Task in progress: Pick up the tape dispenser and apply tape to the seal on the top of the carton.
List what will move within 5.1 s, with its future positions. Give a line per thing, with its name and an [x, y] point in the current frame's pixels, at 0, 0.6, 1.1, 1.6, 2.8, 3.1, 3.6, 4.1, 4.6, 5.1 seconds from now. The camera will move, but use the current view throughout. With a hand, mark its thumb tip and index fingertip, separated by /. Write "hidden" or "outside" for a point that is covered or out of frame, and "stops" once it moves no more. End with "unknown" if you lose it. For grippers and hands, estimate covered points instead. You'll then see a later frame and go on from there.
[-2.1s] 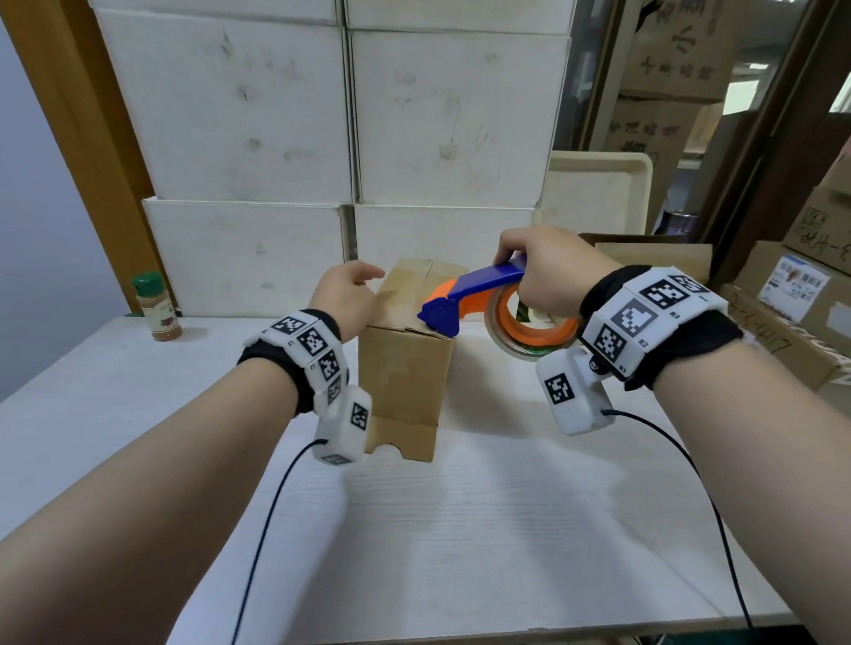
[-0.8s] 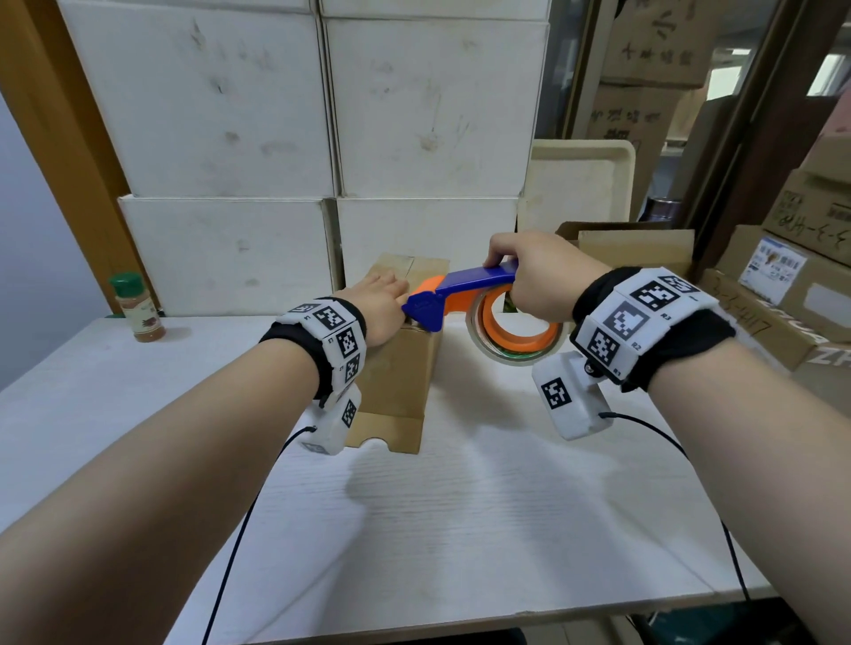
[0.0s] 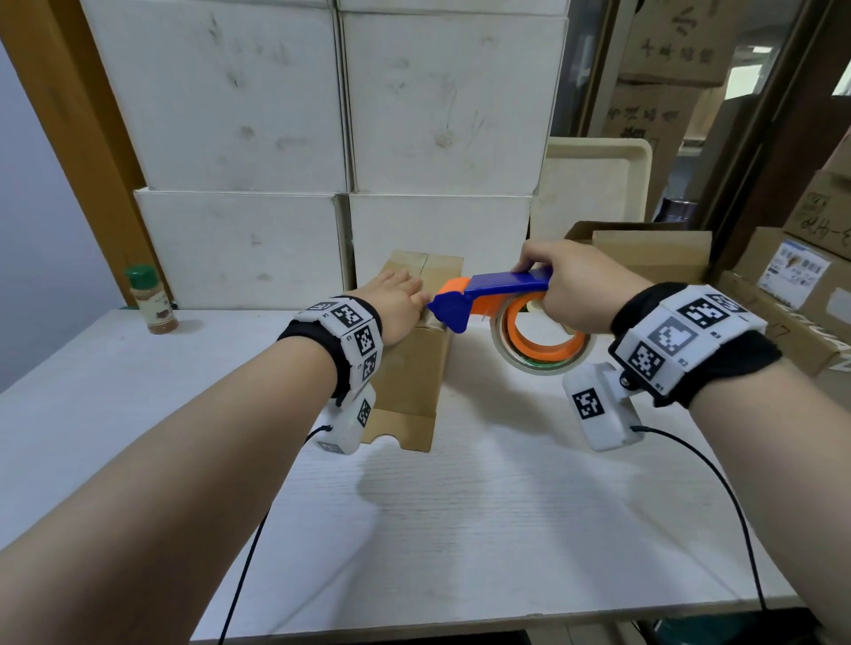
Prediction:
blue and orange tape dispenser: [513, 314] [514, 317] [480, 324] [478, 351] [486, 359] [496, 371] [489, 368] [495, 368] [487, 369] [473, 361]
small brown cardboard carton: [411, 348] [411, 349] [395, 342] [401, 345] [406, 345] [406, 345] [406, 345] [405, 344] [396, 342] [394, 344]
left hand: [411, 301]/[416, 303] [413, 297]/[409, 311] [404, 285]/[423, 283] [436, 277]/[430, 274] [449, 288]/[440, 281] [447, 295]/[438, 281] [446, 292]/[438, 280] [446, 296]/[436, 280] [431, 299]/[426, 277] [433, 301]/[428, 279]
right hand: [548, 290]/[512, 277] [529, 310]/[509, 277] [491, 324]/[481, 298] [495, 374]/[485, 338] [498, 378]/[482, 316] [505, 388]/[492, 331] [507, 383]/[486, 336] [513, 389]/[494, 333] [503, 392]/[488, 336] [504, 369]/[483, 323]

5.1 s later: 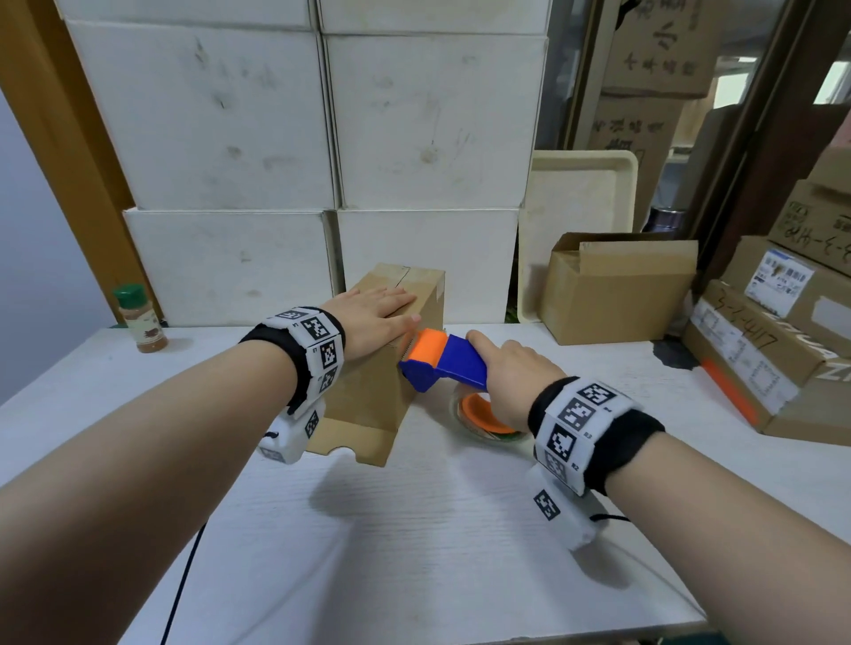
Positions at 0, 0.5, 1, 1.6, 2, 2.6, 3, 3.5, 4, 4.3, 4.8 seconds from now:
blue and orange tape dispenser: [460, 376] [480, 396] [480, 392] [479, 391] [480, 389] [480, 391] [479, 391] [480, 392] [474, 390] [484, 347] [476, 323]
small brown cardboard carton: [380, 360] [386, 360] [389, 359] [390, 358] [391, 359] [393, 358] [392, 357] [392, 358] [386, 357] [380, 351] [399, 358]
left hand: [418, 317]/[414, 294] [422, 313]/[417, 293] [417, 330]/[415, 296] [414, 345]/[416, 298] [444, 336]/[417, 298] [420, 354]/[415, 297] [418, 326]/[416, 293] [419, 333]/[419, 291] [423, 341]/[416, 292] [394, 339]/[402, 293] [407, 319]/[408, 319]
right hand: [491, 384]/[469, 338] [508, 390]/[488, 358] [510, 388]/[491, 359] [510, 388]/[493, 360] [511, 389]/[493, 363] [510, 390]/[493, 363] [509, 388]/[493, 359] [509, 389]/[495, 363] [499, 383]/[486, 362] [505, 338]/[487, 317] [495, 321]/[478, 294]

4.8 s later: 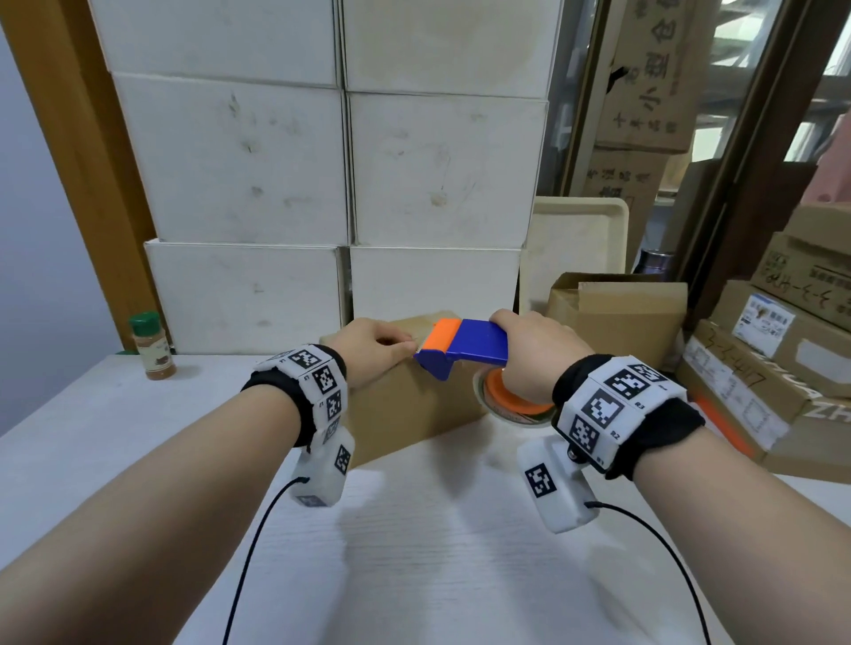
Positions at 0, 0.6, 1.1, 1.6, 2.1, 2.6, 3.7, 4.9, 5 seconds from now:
blue and orange tape dispenser: [487, 359] [485, 336] [460, 310] [449, 313] [454, 319] [450, 321] [444, 324] [433, 329] [433, 328]
small brown cardboard carton: [412, 391] [418, 397] [432, 403] [434, 403] [436, 402] [436, 402] [439, 405] stops
left hand: [420, 353]/[421, 353] [414, 348]/[412, 334] [428, 357]/[431, 345] [434, 359]/[420, 330] [379, 336]/[395, 330] [380, 328]/[386, 336] [359, 340]/[378, 341] [354, 359]/[365, 364] [355, 358]/[366, 365]
right hand: [505, 358]/[488, 331] [506, 332]/[482, 307] [482, 304]/[449, 282] [471, 294]/[428, 264] [478, 297]/[432, 269] [476, 298]/[430, 272] [473, 293]/[428, 283] [456, 296]/[428, 300] [458, 295]/[429, 299]

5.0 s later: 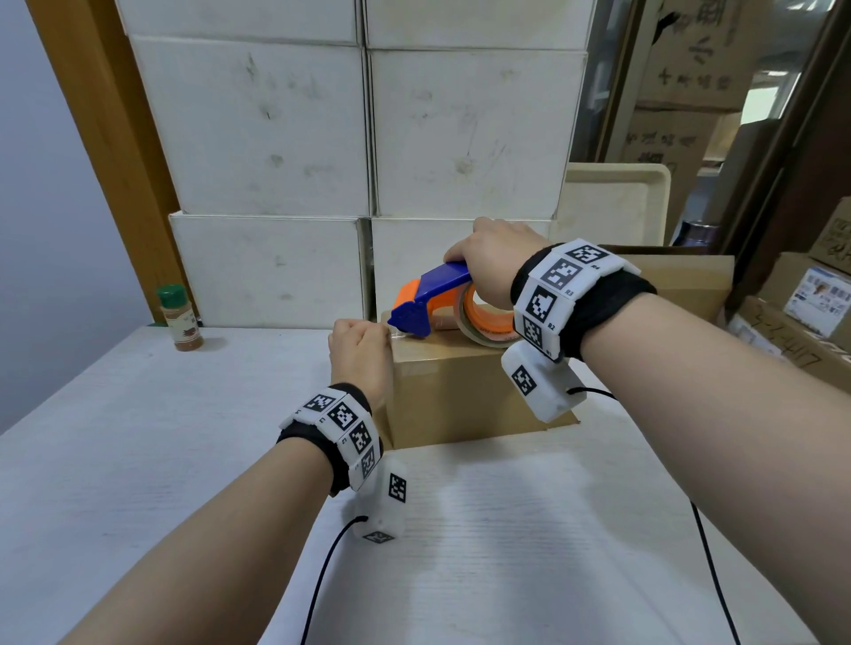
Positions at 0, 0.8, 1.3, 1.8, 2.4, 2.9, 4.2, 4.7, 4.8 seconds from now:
left hand: [377, 331]/[387, 337] [375, 328]/[391, 325] [386, 328]/[379, 345] [386, 332]/[392, 341] [386, 333]/[387, 349] [383, 345]/[393, 352] [449, 340]/[432, 314] [444, 339]/[418, 330] [444, 339]/[416, 335]

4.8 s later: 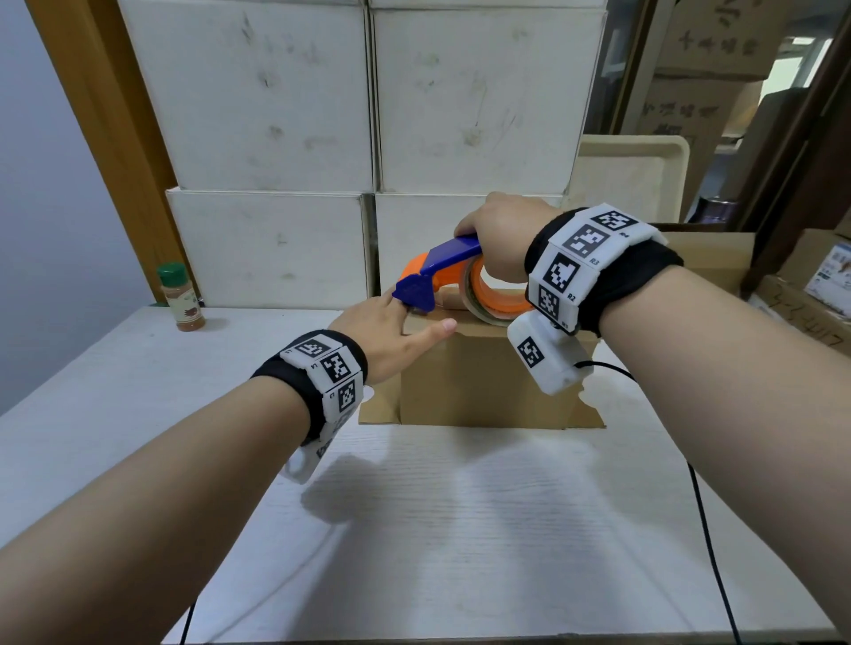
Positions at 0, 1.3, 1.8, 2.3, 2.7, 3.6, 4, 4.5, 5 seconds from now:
blue and orange tape dispenser: [461, 277] [462, 276] [465, 276] [499, 272] [524, 277] [528, 280] [518, 276] [438, 276] [446, 275]
small brown cardboard carton: [483, 363] [485, 364] [487, 363] [486, 359] [497, 357] [494, 357] [483, 356] [418, 359] [418, 358]
left hand: [451, 318]/[421, 314] [415, 299]/[423, 307] [412, 308]/[416, 318] [405, 298]/[396, 316] [410, 289]/[406, 271] [428, 280]/[429, 290] [436, 281]/[417, 281] [357, 285]/[349, 297] [372, 289]/[355, 289]
right hand: [494, 247]/[465, 250] [499, 246]/[464, 246] [503, 250]/[465, 251] [536, 238]/[498, 245] [568, 248]/[527, 253] [569, 247]/[527, 251] [557, 249]/[520, 253] [469, 256]/[455, 253] [486, 245]/[457, 247]

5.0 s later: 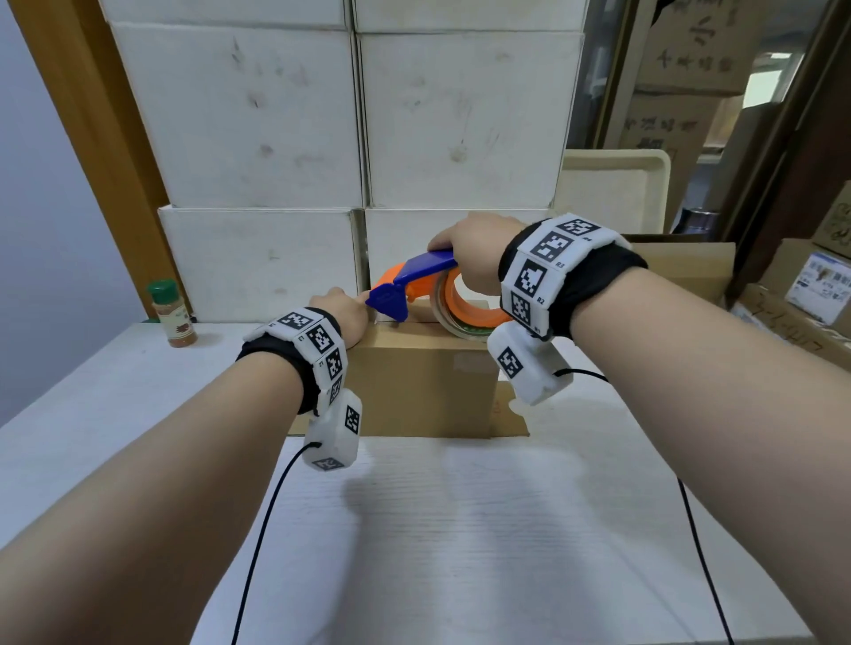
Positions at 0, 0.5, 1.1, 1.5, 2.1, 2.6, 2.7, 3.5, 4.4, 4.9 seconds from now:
blue and orange tape dispenser: [433, 290] [459, 292] [488, 295] [484, 297] [478, 299] [467, 301] [468, 301] [495, 310] [470, 303] [472, 307]
small brown cardboard carton: [408, 371] [415, 374] [420, 371] [420, 371] [419, 370] [414, 368] [415, 369] [401, 369] [385, 365] [375, 363]
left hand: [361, 304]/[345, 304] [375, 305]/[350, 302] [381, 301]/[353, 292] [388, 295]/[349, 297] [396, 298]/[353, 302] [394, 291]/[367, 298] [402, 294]/[389, 298] [393, 296]/[374, 306] [381, 294]/[362, 299] [397, 299]/[390, 296]
right hand: [472, 260]/[443, 262] [495, 259]/[457, 263] [504, 275]/[483, 270] [510, 274]/[490, 270] [493, 299]/[494, 282] [486, 313]/[486, 286] [490, 304]/[487, 284] [523, 298]/[493, 277] [492, 295]/[466, 274] [491, 292]/[463, 271]

